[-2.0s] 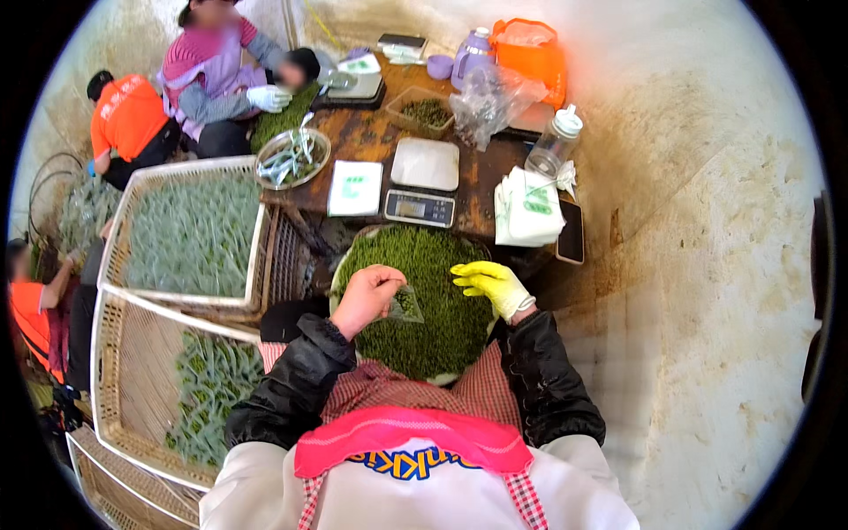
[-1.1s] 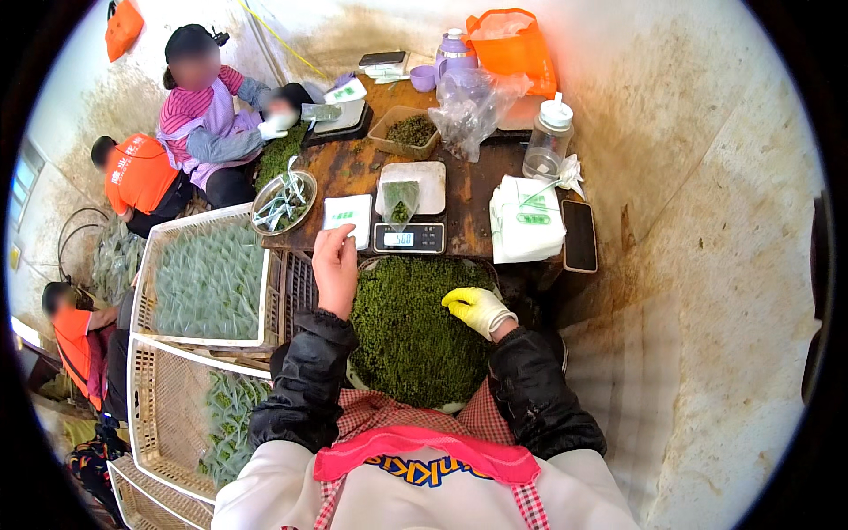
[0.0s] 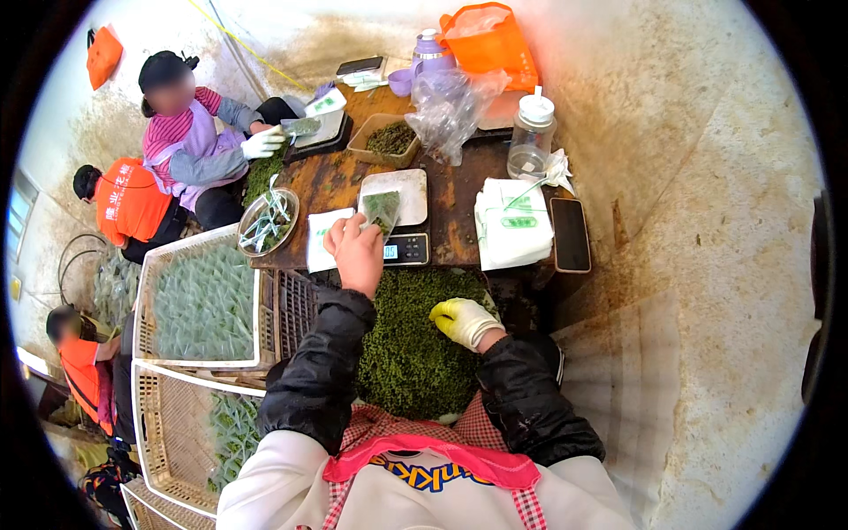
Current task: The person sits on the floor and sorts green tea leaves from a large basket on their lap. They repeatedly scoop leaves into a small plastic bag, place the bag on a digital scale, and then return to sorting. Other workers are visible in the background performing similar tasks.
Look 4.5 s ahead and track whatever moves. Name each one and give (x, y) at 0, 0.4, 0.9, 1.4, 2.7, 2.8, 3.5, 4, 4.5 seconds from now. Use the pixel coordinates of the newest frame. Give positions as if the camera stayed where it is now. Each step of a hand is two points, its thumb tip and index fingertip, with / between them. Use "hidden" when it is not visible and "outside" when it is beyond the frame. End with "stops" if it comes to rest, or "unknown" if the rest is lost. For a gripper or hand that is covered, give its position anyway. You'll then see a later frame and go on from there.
left hand: (379, 239)/(376, 234) (382, 307)/(382, 293) (378, 232)/(377, 227) (379, 275)/(379, 254) (392, 307)/(394, 302) (406, 326)/(410, 319) (367, 242)/(368, 231) (374, 274)/(371, 270) (371, 238)/(370, 232)
right hand: (437, 323)/(433, 316) (437, 324)/(433, 317) (437, 327)/(432, 320) (438, 326)/(433, 320) (422, 303)/(414, 315) (423, 302)/(412, 314) (421, 309)/(416, 309) (420, 316)/(416, 316) (416, 320)/(415, 318)

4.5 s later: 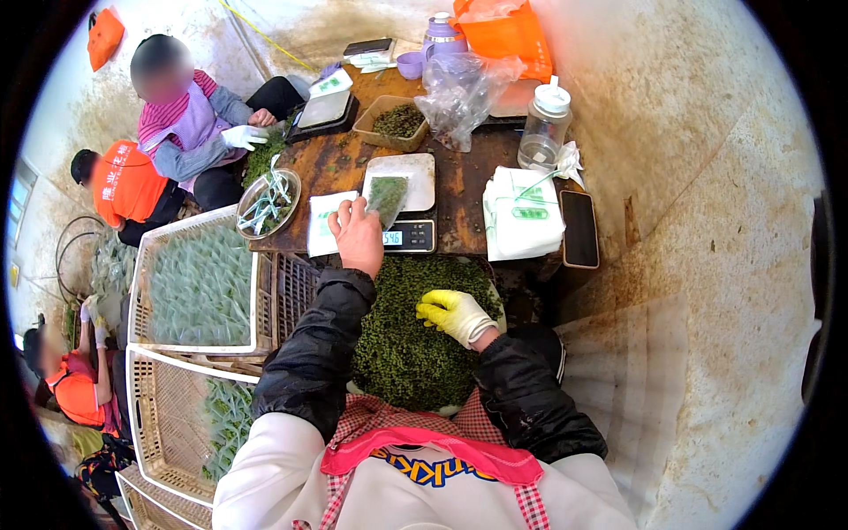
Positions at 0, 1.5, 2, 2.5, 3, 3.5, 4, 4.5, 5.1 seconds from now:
left hand: (375, 223)/(374, 217) (406, 308)/(403, 300) (372, 236)/(373, 233) (371, 241)/(372, 232) (416, 309)/(414, 299) (409, 308)/(406, 297) (376, 243)/(375, 233) (379, 288)/(381, 269) (374, 244)/(374, 239)
right hand: (419, 309)/(417, 307) (419, 313)/(418, 304) (428, 301)/(427, 298) (424, 308)/(421, 308) (425, 306)/(421, 305) (429, 305)/(430, 298) (422, 314)/(421, 306) (419, 330)/(406, 324) (420, 331)/(408, 319)

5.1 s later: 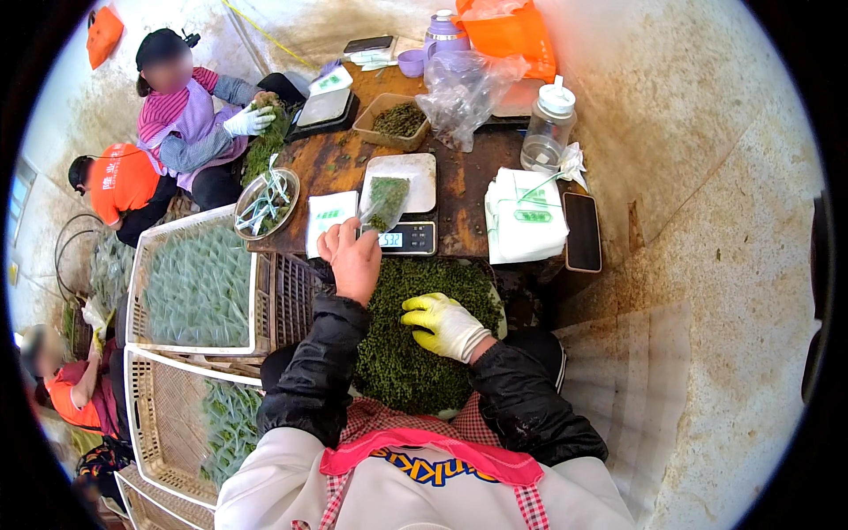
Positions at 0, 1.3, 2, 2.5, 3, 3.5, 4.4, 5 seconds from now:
small clear plastic bag of tea leaves: (386, 203) (374, 255) (360, 311) (251, 395) (197, 435) hidden hidden hidden
small clear plastic bag of tea leaves: hidden hidden hidden hidden hidden hidden (327, 222) (306, 250)
left hand: (373, 245)/(373, 240) (375, 304)/(389, 291) (334, 346)/(338, 339) (298, 375)/(292, 362) (203, 448)/(205, 448) (226, 368)/(227, 370) (336, 252)/(330, 252) (319, 283)/(304, 291)
right hand: (419, 333)/(407, 321) (399, 285)/(380, 254) (360, 319)/(342, 293) (300, 359)/(282, 350) (335, 368)/(313, 358) (370, 385)/(357, 377) (378, 307)/(377, 280) (352, 258)/(346, 255)

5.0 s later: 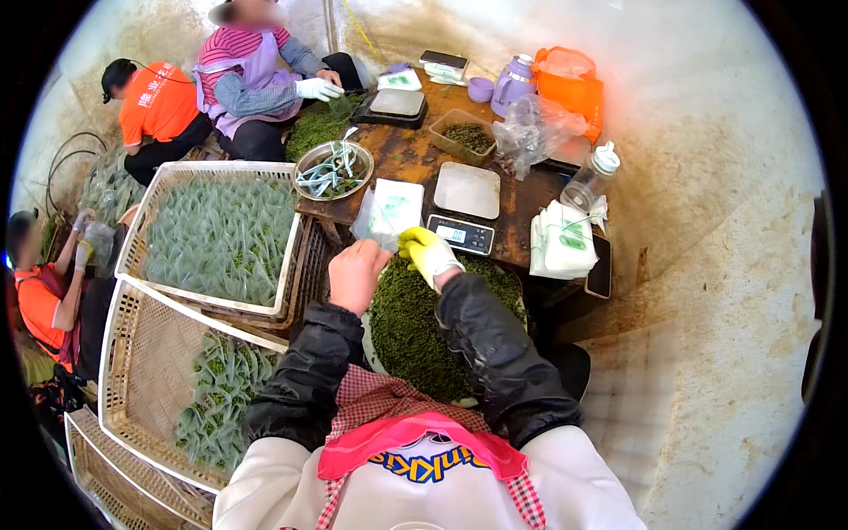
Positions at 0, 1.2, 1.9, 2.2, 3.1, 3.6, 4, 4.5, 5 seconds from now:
small clear plastic bag of tea leaves: (372, 224) (372, 299) (403, 316) (394, 318) (402, 344) (396, 345) (398, 336) (418, 327) hidden
left hand: (387, 255)/(372, 259) (381, 302)/(386, 296) (401, 313)/(404, 306) (389, 315)/(392, 310) (401, 342)/(405, 335) (391, 341)/(397, 335) (392, 333)/(397, 327) (415, 320)/(418, 319) (441, 317)/(443, 316)
right hand: (406, 244)/(399, 240) (444, 320)/(440, 288) (450, 349)/(434, 334) (417, 393)/(420, 389) (407, 409)/(404, 397) (400, 402)/(407, 389) (429, 363)/(410, 356) (452, 356)/(444, 317) (487, 304)/(494, 283)

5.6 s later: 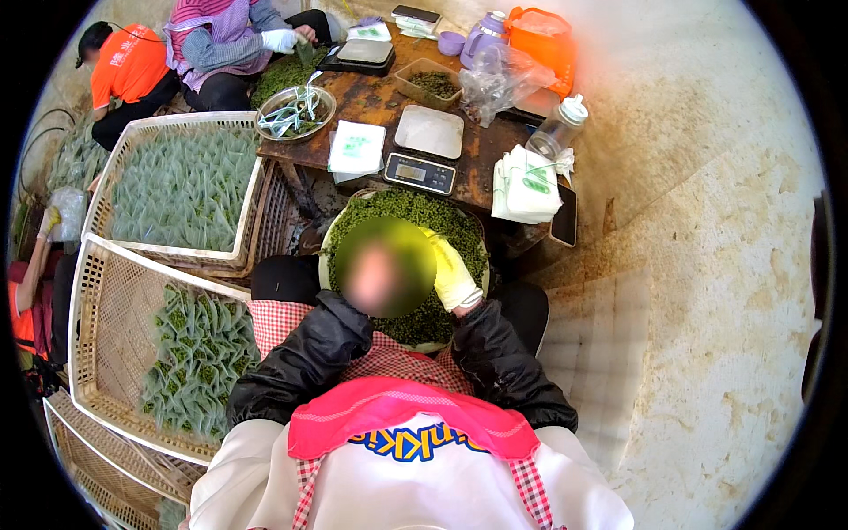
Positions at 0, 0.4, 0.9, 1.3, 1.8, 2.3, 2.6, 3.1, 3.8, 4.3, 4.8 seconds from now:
small clear plastic bag of tea leaves: hidden hidden (401, 270) (405, 264) (415, 262) (411, 267) (411, 259) (422, 139) stops
left hand: (391, 261)/(405, 250) (392, 263)/(407, 250) (397, 262)/(403, 247) (406, 269)/(417, 255) (411, 258)/(415, 252) (414, 251)/(418, 250) (400, 245)/(403, 241) (421, 138)/(428, 132) (368, 285)/(374, 279) (352, 192)/(355, 185) (282, 127)/(281, 121)
right hand: (418, 248)/(406, 232) (413, 267)/(422, 233) (420, 271)/(411, 244) (415, 267)/(418, 236) (420, 263)/(426, 228) (429, 278)/(417, 250) (459, 261)/(443, 236) (451, 242)/(437, 229) (446, 247)/(436, 239) (445, 250)/(436, 240) (439, 253)/(431, 242)

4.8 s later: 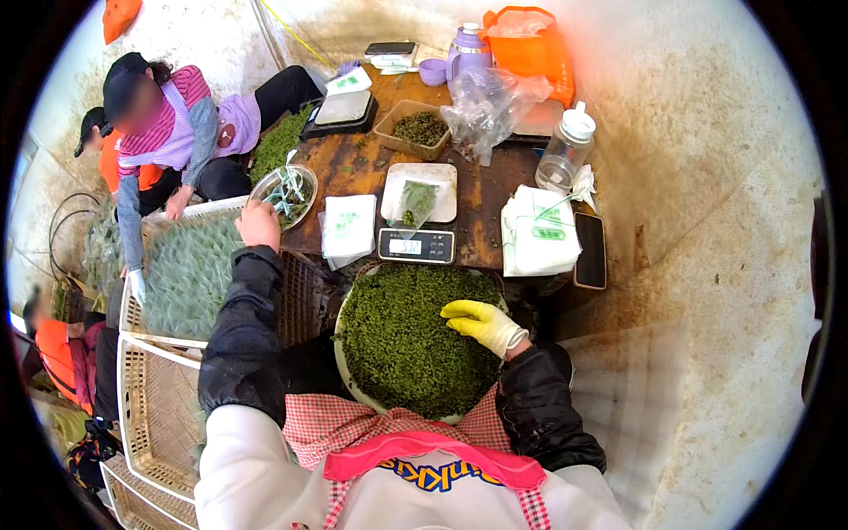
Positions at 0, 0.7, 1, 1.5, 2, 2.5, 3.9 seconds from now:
small clear plastic bag of tea leaves: (416, 204) (416, 204) (415, 204) (412, 205) (414, 205) (413, 205) (378, 299)
left hand: (273, 215)/(270, 209) (298, 213)/(298, 200) (402, 239)/(403, 231) (399, 231)/(397, 228) (394, 238)/(398, 239) (379, 277)/(387, 277) (359, 322)/(366, 311)
right hand: (452, 325)/(442, 312) (449, 330)/(441, 315) (447, 331)/(440, 317) (446, 332)/(439, 317) (447, 333)/(437, 320) (448, 333)/(438, 320) (402, 312)/(383, 293)

